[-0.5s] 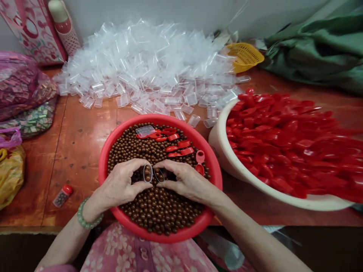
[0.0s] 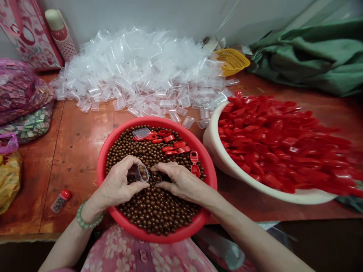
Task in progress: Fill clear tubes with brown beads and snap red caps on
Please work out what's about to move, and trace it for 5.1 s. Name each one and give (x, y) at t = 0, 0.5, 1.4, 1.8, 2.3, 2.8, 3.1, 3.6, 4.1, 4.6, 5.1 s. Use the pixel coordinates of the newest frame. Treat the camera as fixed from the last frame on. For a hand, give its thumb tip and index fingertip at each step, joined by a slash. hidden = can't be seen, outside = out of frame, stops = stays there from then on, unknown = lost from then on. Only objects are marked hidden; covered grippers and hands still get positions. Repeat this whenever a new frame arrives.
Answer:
clear plastic tube: (139, 173) (134, 175) (139, 171) (137, 169) (138, 168) (139, 171) (141, 173) (138, 170) (135, 165) stops
red flip cap: hidden hidden (156, 157) (157, 164) (156, 155) (141, 159) (140, 160) (145, 157) (154, 152) (140, 156) (134, 156)
left hand: (148, 185)/(143, 174) (147, 183)/(141, 177) (153, 183)/(148, 165) (150, 181)/(144, 169) (149, 179)/(144, 171) (150, 181)/(150, 170) (150, 184)/(150, 177) (147, 180)/(147, 171) (145, 175)/(142, 168) (145, 173)/(149, 159) (138, 171)/(137, 170)
right hand: (159, 184)/(151, 176) (164, 178)/(153, 169) (156, 145)/(154, 146) (150, 166)/(140, 157) (145, 162)/(144, 156) (140, 160)/(139, 159) (136, 159)/(125, 155) (138, 162)/(132, 154) (147, 157)/(144, 150) (133, 160)/(131, 153) (122, 185)/(121, 152)

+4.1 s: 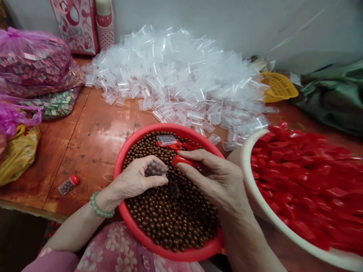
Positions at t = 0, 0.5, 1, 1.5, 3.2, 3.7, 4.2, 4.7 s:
clear plastic tube: (155, 168) (157, 171) (156, 169) (157, 171) hidden (36, 185) stops
clear plastic tube: (174, 189) hidden hidden hidden (175, 187) (179, 180) (169, 187) (160, 182)
red flip cap: (182, 161) (164, 161) (158, 159) (160, 162) hidden (47, 180) stops
left hand: (171, 182)/(166, 174) (170, 180)/(177, 167) (169, 177)/(162, 175) (169, 178)/(161, 180) (81, 172)/(85, 160) (151, 183)/(152, 169) (167, 195)/(169, 181) (166, 190)/(167, 173)
right hand: (177, 164)/(175, 156) (161, 163)/(161, 155) (141, 185)/(151, 152) (146, 178)/(150, 153) (175, 198)/(171, 177) (178, 186)/(178, 173) (169, 192)/(162, 174) (212, 181)/(219, 180)

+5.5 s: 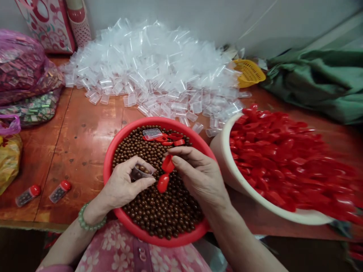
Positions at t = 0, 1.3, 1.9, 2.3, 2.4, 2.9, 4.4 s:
clear plastic tube: (141, 173) (139, 179) (156, 184) (141, 170) (141, 169) (136, 166) (141, 172)
red flip cap: (166, 173) (157, 174) (164, 164) (167, 166) (168, 163) (163, 148) (139, 158)
left hand: (157, 180)/(152, 174) (149, 178)/(157, 170) (156, 184)/(170, 169) (146, 189)/(154, 162) (142, 187)/(153, 163) (136, 173)/(147, 158) (140, 173)/(145, 174)
right hand: (172, 158)/(170, 152) (162, 173)/(159, 167) (161, 166)/(160, 159) (168, 158)/(162, 153) (171, 154)/(166, 152) (162, 150)/(162, 140) (130, 191)/(130, 157)

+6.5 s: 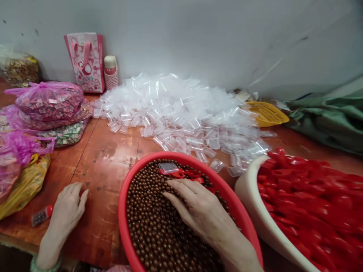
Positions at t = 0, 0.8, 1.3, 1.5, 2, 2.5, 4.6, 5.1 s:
clear plastic tube: (110, 208) (76, 192) stops
clear plastic tube: (168, 168) (171, 164) (162, 168) (163, 171) (171, 205) hidden (173, 218) (171, 216)
clear plastic tube: hidden hidden hidden (120, 164) hidden hidden (155, 214) (155, 214)
red flip cap: (114, 200) (85, 188) stops
left hand: (88, 190)/(85, 186) (150, 149)/(154, 142) (137, 167)/(139, 160) (128, 167)/(124, 154) (131, 196)/(152, 180) (149, 207)/(145, 215) outside outside
right hand: (169, 193)/(166, 184) (174, 170)/(174, 163) (161, 172)/(161, 165) (163, 175)/(159, 168) (180, 207)/(170, 200) (183, 215)/(174, 214) (171, 231)/(171, 210) (171, 227)/(168, 208)

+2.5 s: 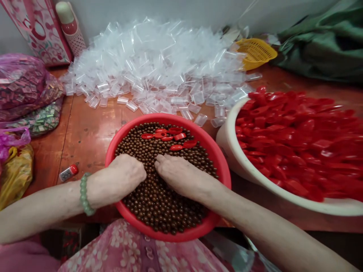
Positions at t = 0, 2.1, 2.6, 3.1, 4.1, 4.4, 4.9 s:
clear plastic tube: hidden (154, 176) (153, 175) (152, 175) (159, 166) (159, 165) (161, 173)
clear plastic tube: hidden (140, 176) (140, 176) (140, 176) hidden hidden (145, 169)
left hand: (132, 171)/(130, 179) (130, 226)/(144, 232) (138, 225)/(141, 224) (135, 222)/(137, 220) (134, 178)/(148, 174) (137, 175)/(149, 175) (154, 181)/(156, 163)
right hand: (165, 171)/(159, 172) (155, 185)/(155, 169) (156, 183)/(153, 169) (156, 180)/(147, 167) (160, 173)/(153, 160) (160, 173)/(153, 157) (161, 180)/(153, 172)

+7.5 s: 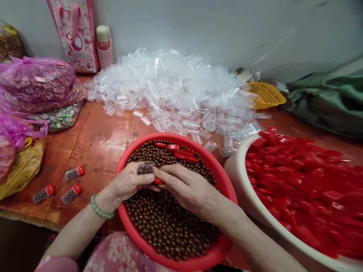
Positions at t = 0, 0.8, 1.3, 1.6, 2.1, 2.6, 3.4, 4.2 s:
clear plastic tube: (146, 168) (150, 175) (151, 177) (150, 177) (150, 174) (150, 175) (147, 181) hidden
red flip cap: (159, 181) (163, 166) (153, 167) (151, 168) (148, 165) (149, 167) (144, 171) (81, 171)
left hand: (162, 179)/(161, 176) (167, 185)/(165, 185) (167, 185)/(163, 188) (168, 186)/(158, 191) (164, 181)/(157, 188) (162, 178)/(157, 189) (145, 158)/(148, 175) (86, 171)/(82, 167)
right hand: (168, 183)/(153, 174) (166, 169)/(164, 165) (156, 168)/(154, 165) (155, 169)/(153, 167) (143, 192)/(148, 163) (146, 185)/(145, 164) (140, 187)/(139, 164) (161, 203)/(156, 186)

